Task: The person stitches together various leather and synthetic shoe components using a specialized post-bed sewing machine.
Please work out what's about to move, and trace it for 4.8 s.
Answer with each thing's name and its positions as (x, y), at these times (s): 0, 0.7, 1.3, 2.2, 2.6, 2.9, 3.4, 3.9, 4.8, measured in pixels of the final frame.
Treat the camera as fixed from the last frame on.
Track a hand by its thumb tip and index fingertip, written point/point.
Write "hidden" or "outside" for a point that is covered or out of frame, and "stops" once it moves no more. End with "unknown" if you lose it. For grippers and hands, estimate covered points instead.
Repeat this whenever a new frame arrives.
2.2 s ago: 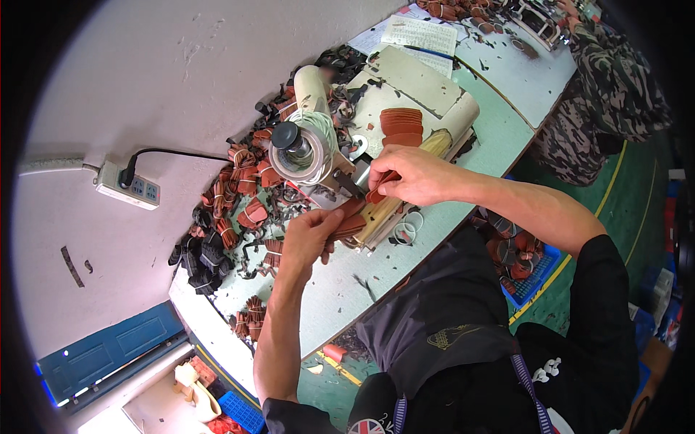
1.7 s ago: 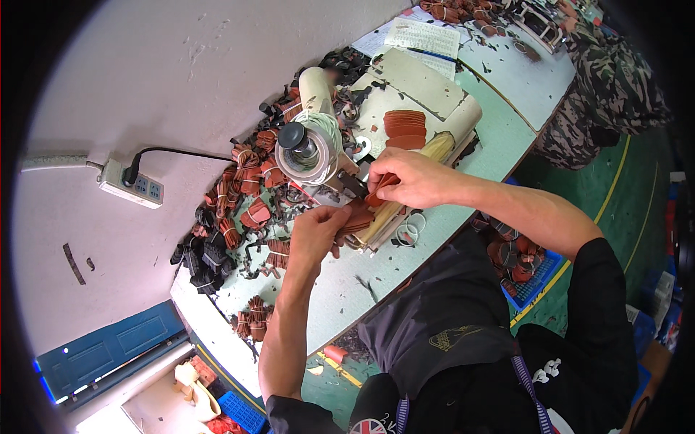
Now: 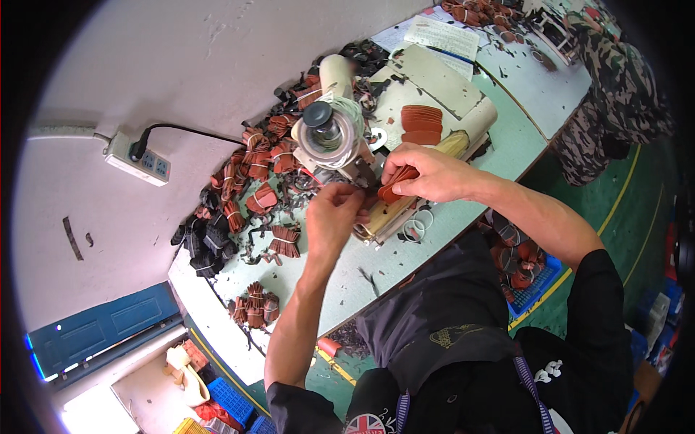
stack of reddish-brown leather pieces: (395, 184) (398, 219) (349, 241) (357, 220) (361, 217) (357, 220) (356, 218) (365, 221) (359, 217)
left hand: (358, 190)/(358, 191) (396, 252)/(373, 227) (344, 249)/(347, 222) (355, 209)/(359, 211) (360, 201)/(363, 207) (357, 200)/(356, 208) (353, 203)/(353, 204) (364, 196)/(363, 204) (353, 205)/(353, 205)
right hand: (397, 188)/(391, 179) (407, 222)/(392, 204) (364, 275)/(355, 284) (400, 184)/(397, 178) (393, 184)/(389, 179) (403, 189)/(397, 185) stops

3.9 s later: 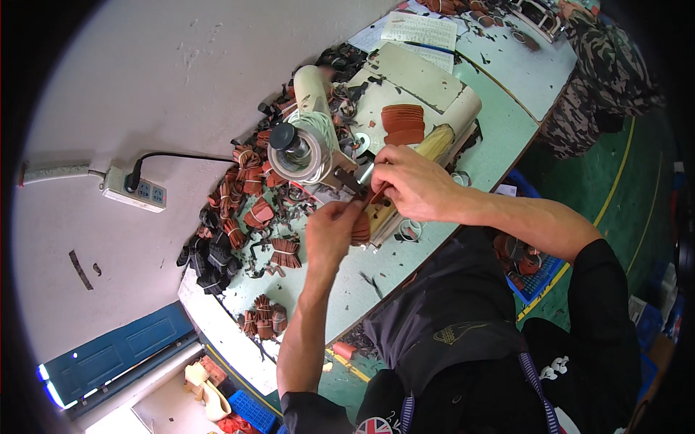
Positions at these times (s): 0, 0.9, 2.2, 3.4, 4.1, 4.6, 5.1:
stack of reddish-brown leather pieces: (359, 226) (353, 223) (384, 191) (395, 135) (369, 294) (370, 299) (357, 321)
fanned stack of orange-brown leather pieces: (403, 124) (403, 124) (403, 124) (389, 120) hidden hidden hidden
left hand: (356, 202)/(357, 210) (346, 212)/(347, 211) (343, 207)/(344, 204) (338, 247)/(334, 242) (371, 279)/(373, 272) (396, 294)/(388, 283) (389, 318)/(373, 287)
right hand: (388, 189)/(381, 188) (393, 189)/(384, 184) (394, 191)/(382, 186) (404, 135)/(394, 129) (411, 278)/(404, 253) (416, 252)/(414, 249) (398, 250)/(388, 272)

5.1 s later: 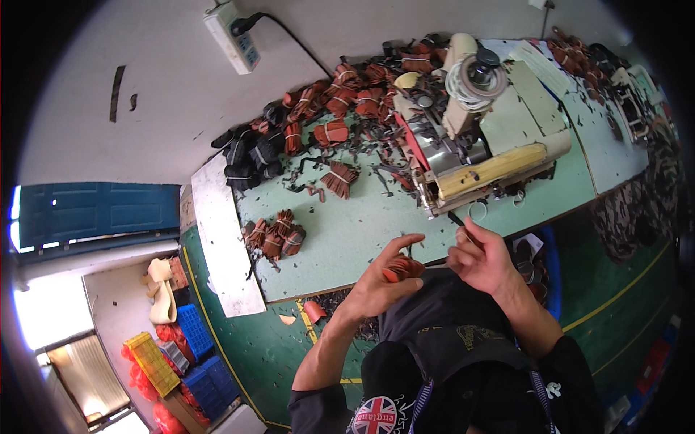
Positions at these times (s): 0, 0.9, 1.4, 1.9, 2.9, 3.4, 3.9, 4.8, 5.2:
stack of reddish-brown leather pieces: (402, 269) (264, 267) (257, 255) stops
bundle of brown leather pieces: (340, 179) (340, 179) (340, 179) (381, 216) (411, 269) (409, 245) (412, 262) (366, 255) (363, 258)
left hand: (427, 283)/(425, 246) (279, 273)/(263, 265) (319, 209)/(302, 191) (364, 216)/(384, 209) (401, 285)/(408, 258) (412, 262)/(401, 234) (423, 266)/(402, 231) (385, 262)/(371, 248) (382, 263)/(370, 254)
right hand: (467, 222)/(449, 238) (394, 300)/(388, 281) (417, 293)/(416, 280) (424, 253)/(425, 243) (429, 239)/(430, 240) (456, 225)/(466, 214) (398, 247)/(397, 237) (381, 256)/(389, 251) (382, 259)/(387, 254)

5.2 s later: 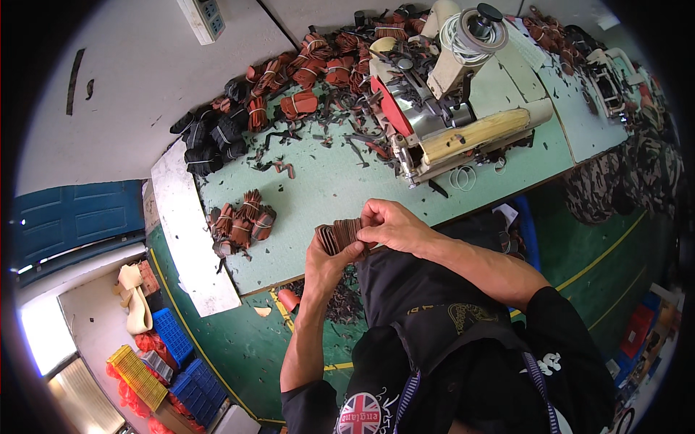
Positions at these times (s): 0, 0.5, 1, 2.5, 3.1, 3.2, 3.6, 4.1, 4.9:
bundle of brown leather pieces: (341, 235) (343, 236) (338, 231) (292, 255) (315, 247) (316, 248) (322, 251) (322, 245) (326, 238)
left hand: (361, 240)/(347, 232) (364, 241)/(353, 233) (353, 232)/(349, 224) (308, 248)/(305, 244) (333, 247)/(332, 243) (334, 248)/(333, 243) (340, 249)/(338, 247) (335, 244)/(340, 243) (338, 238)/(342, 237)
right hand: (361, 235)/(366, 229) (362, 237)/(367, 231) (357, 225)/(358, 213) (317, 211)/(316, 199) (329, 243)/(332, 231) (330, 243)/(333, 232) (338, 244)/(339, 232) (339, 237)/(341, 227) (340, 234)/(330, 224)

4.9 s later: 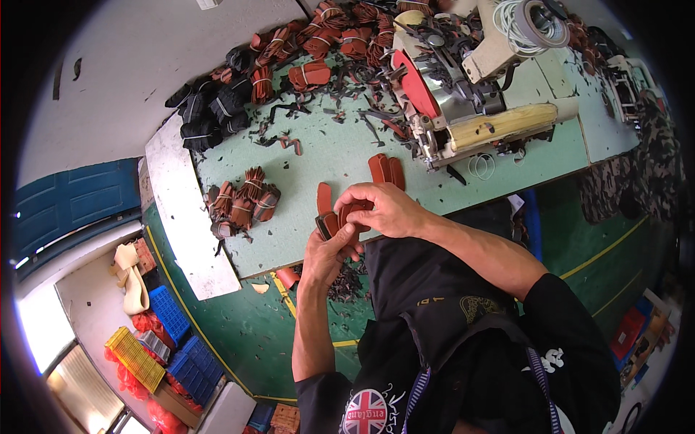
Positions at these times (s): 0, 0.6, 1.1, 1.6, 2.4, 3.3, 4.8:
bundle of brown leather pieces: (335, 221) (318, 226) (306, 237) (347, 217) (388, 221) (404, 216) (444, 178)
left hand: (348, 222)/(351, 220) (335, 220)/(333, 226) (323, 228)/(309, 221) (365, 236)/(335, 193) (396, 239)/(385, 215) (405, 230)/(401, 210) (437, 187)/(435, 165)
right hand: (350, 218)/(340, 207) (338, 219)/(335, 207) (319, 227)/(323, 209) (346, 226)/(358, 212) (395, 228)/(403, 218) (409, 223)/(403, 201) (456, 184)/(448, 170)

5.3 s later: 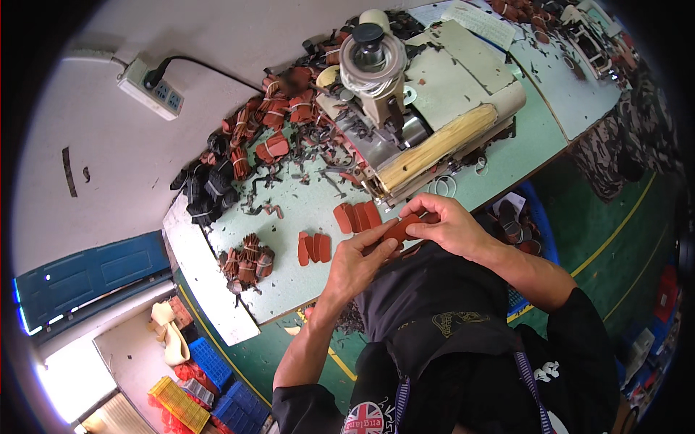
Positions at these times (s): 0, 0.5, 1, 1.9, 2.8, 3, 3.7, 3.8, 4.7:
bundle of brown leather pieces: (404, 227) (370, 175) (374, 170) (376, 172) (382, 167) (407, 152) (416, 146) (413, 144) (373, 174)
left hand: (392, 240)/(392, 222) (360, 171)/(362, 176) (363, 163)/(367, 171) (369, 165)/(368, 171) (371, 162)/(371, 168) (370, 164)/(368, 168) (370, 156)/(369, 155) (374, 154)/(373, 153) (369, 173)/(372, 170)
right hand: (407, 228)/(401, 217) (418, 146)/(419, 136) (419, 144)/(418, 137) (415, 143)/(412, 135) (417, 143)/(414, 132) (416, 148)/(411, 137) (419, 149)/(412, 136) (418, 145)/(412, 132) (413, 172)/(410, 169)

